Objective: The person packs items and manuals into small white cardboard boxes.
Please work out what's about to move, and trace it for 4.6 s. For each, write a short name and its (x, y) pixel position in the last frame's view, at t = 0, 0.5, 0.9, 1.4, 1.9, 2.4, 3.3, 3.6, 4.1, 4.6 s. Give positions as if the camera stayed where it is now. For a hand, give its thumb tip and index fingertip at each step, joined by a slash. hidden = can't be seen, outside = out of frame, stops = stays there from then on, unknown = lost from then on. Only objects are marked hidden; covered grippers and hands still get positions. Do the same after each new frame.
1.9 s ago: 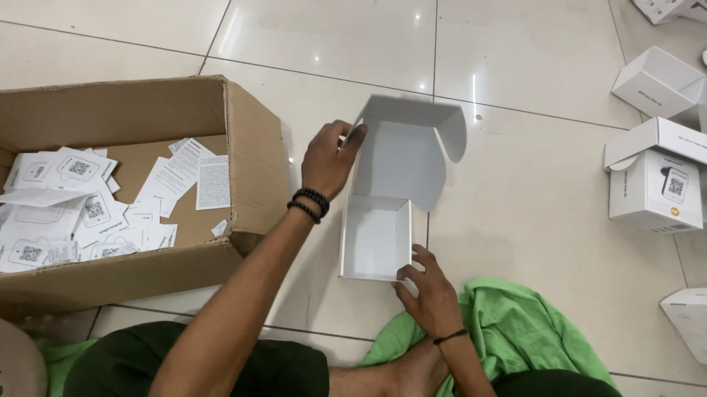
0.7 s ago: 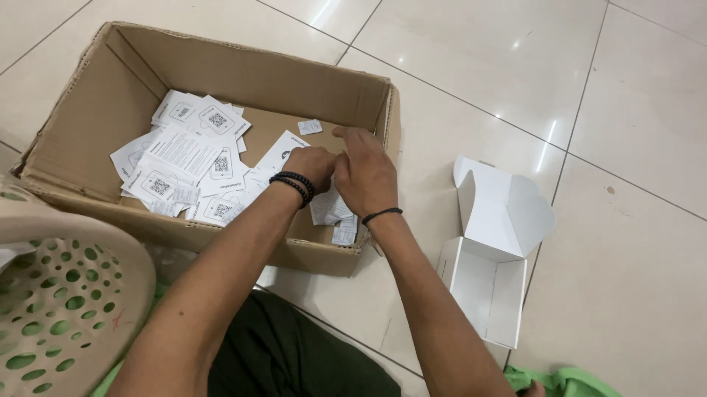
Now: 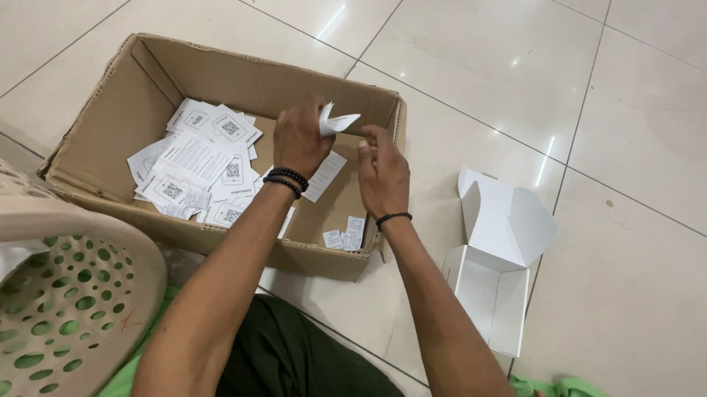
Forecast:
white Jio manual and QR leaflet: (336, 120) (365, 132) (353, 142) (345, 140) (337, 124) (360, 132) (478, 243) (488, 303) (477, 303) (477, 303)
small white sachet: (318, 134) (318, 134) (318, 134) (318, 134) hidden hidden (453, 215) hidden hidden hidden
left hand: (332, 131)/(324, 108) (299, 147)/(296, 114) (310, 193)/(294, 157) (256, 127)/(259, 116) (316, 98)/(312, 92) (326, 135)/(323, 136) (460, 236)/(452, 212) (485, 311)/(494, 269) outside outside
right hand: (361, 144)/(364, 131) (383, 133)/(383, 128) (366, 142)/(366, 141) (361, 141)/(361, 135) (372, 137)/(371, 128) (368, 137)/(374, 116) (492, 241)/(493, 228) (509, 302)/(534, 280) outside outside

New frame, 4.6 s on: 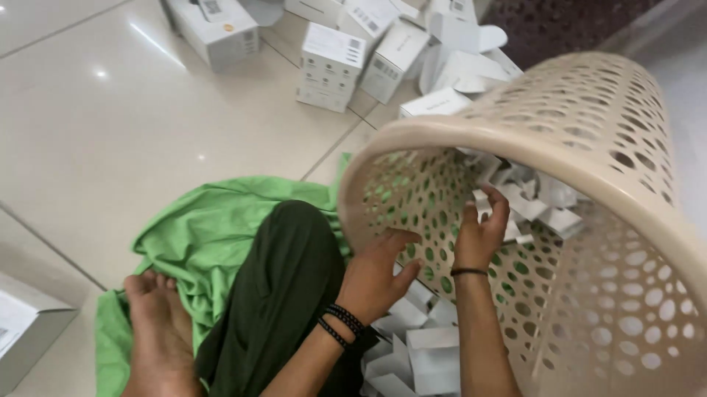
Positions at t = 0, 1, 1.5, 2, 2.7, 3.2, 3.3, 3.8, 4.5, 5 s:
folded white cardboard tray insert: hidden (446, 203) (143, 247) (17, 284) (38, 307) stops
left hand: (421, 268)/(420, 246) (401, 251)/(396, 225) (114, 283)/(73, 255) outside outside unknown
right hand: (468, 203)/(483, 188) (453, 215)/(475, 196) (146, 314)/(129, 288) (66, 344)/(38, 334) outside outside outside outside outside outside

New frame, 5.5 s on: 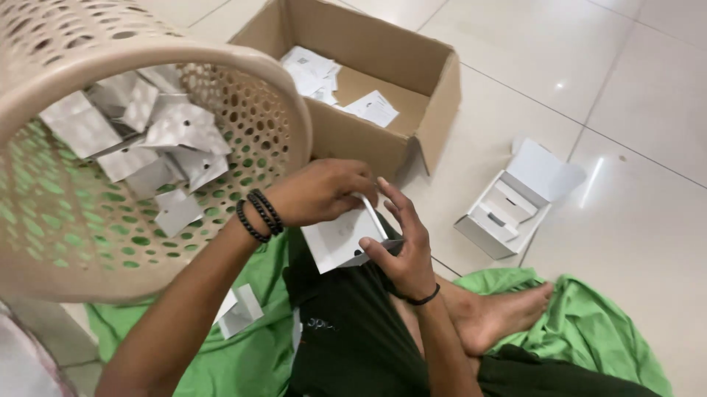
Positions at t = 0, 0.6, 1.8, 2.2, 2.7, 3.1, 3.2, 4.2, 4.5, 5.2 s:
small white cardboard box: (508, 210) (508, 210) (488, 223) (484, 218) (481, 219) (506, 199) (512, 191) (521, 214) (510, 223) (505, 230)
white cardboard cover insert with holes: (347, 235) (558, 204) (532, 215) (532, 208) (557, 175) (557, 175) (557, 175) hidden hidden hidden
left hand: (359, 206)/(367, 203) (511, 210)/(522, 162) (459, 232)/(479, 190) (462, 239)/(480, 187) (487, 158)/(465, 155) (490, 122)/(493, 127) (484, 126)/(493, 131) (487, 187)/(489, 188) (483, 186)/(484, 194) (486, 218)/(483, 195)
right hand: (366, 236)/(387, 185) (562, 213)/(568, 197) (501, 233)/(531, 221) (490, 250)/(525, 217) (552, 188)/(533, 192) (635, 174)/(584, 158) (636, 181)/(583, 160) (588, 231)/(571, 213) (583, 229)/(570, 210) (524, 232)/(551, 218)

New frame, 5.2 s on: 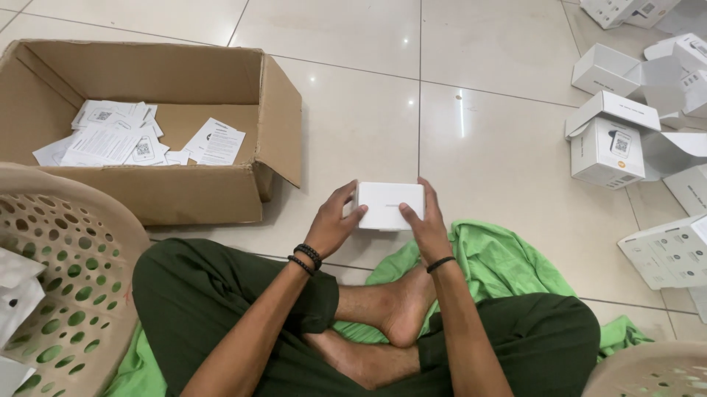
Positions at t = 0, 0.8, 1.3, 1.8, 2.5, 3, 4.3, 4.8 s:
small white cardboard box: (390, 205) (392, 110) hidden hidden hidden hidden hidden hidden
small white cardboard box: (608, 149) (608, 149) (608, 149) (608, 149) (604, 146) (449, 155) (381, 205) (374, 184)
left hand: (364, 206)/(355, 183) (361, 215)/(347, 172) (360, 214)/(348, 171) (434, 209)/(428, 185) (516, 227)/(507, 198) (405, 150)/(385, 151) (393, 185)/(392, 160) (321, 109)/(323, 90)
right hand: (404, 203)/(422, 178) (387, 127)/(412, 130) (339, 164)/(337, 147) (499, 189)/(501, 180) (559, 169)/(592, 160) (454, 197)/(465, 180) (408, 213)/(415, 192) (376, 173)/(380, 152)

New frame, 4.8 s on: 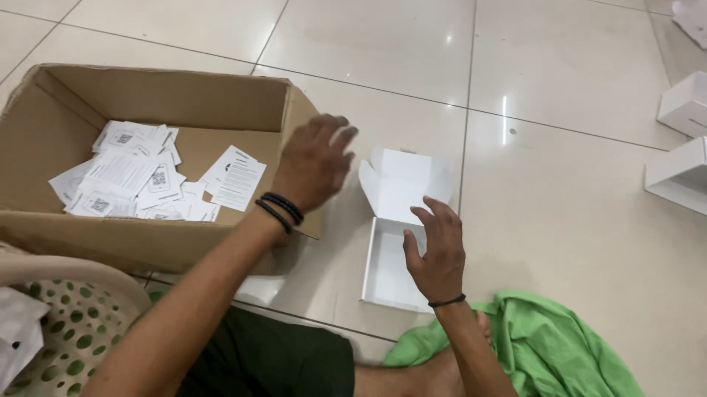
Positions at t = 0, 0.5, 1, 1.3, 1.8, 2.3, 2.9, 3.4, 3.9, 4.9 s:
white Jio manual and QR leaflet: (234, 179) (240, 169) (235, 129) (248, 128) (242, 115) (242, 122) (264, 127) (298, 144) (406, 223) (393, 266)
small white sachet: hidden hidden hidden hidden hidden hidden hidden (277, 224) (283, 123) (367, 246)
left hand: (347, 156)/(351, 135) (267, 211)/(241, 170) (242, 136)/(243, 128) (243, 124)/(248, 134) (255, 179)/(232, 161) (235, 98)/(242, 104) (272, 157)/(270, 161) (288, 210)/(292, 202) (285, 123)/(286, 125) (381, 245)/(372, 236)
right hand: (407, 232)/(413, 209) (238, 152)/(236, 135) (261, 136)/(268, 114) (268, 141)/(275, 132) (266, 141)/(266, 116) (271, 136)/(267, 107) (272, 133)/(283, 117) (299, 146)/(310, 128) (412, 221)/(413, 204) (392, 266)/(412, 231)

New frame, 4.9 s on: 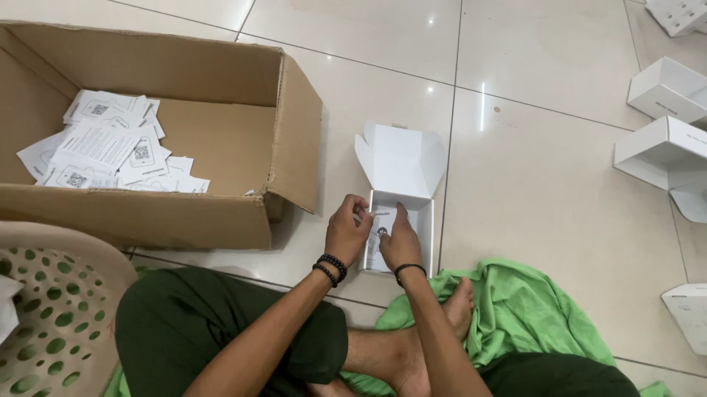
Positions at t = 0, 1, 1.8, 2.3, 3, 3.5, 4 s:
white Jio manual and QR leaflet: (383, 237) (391, 224) (391, 224) (391, 224) hidden hidden hidden
folded white cardboard tray insert: hidden hidden outside outside (530, 279) (410, 207) (395, 212)
left hand: (374, 215)/(365, 207) outside outside outside (513, 269)/(523, 242) (393, 185)/(401, 180) (323, 254)/(321, 229)
right hand: (382, 236)/(402, 203) outside outside outside (585, 287)/(598, 270) (477, 254)/(483, 240) (386, 278)/(385, 266)

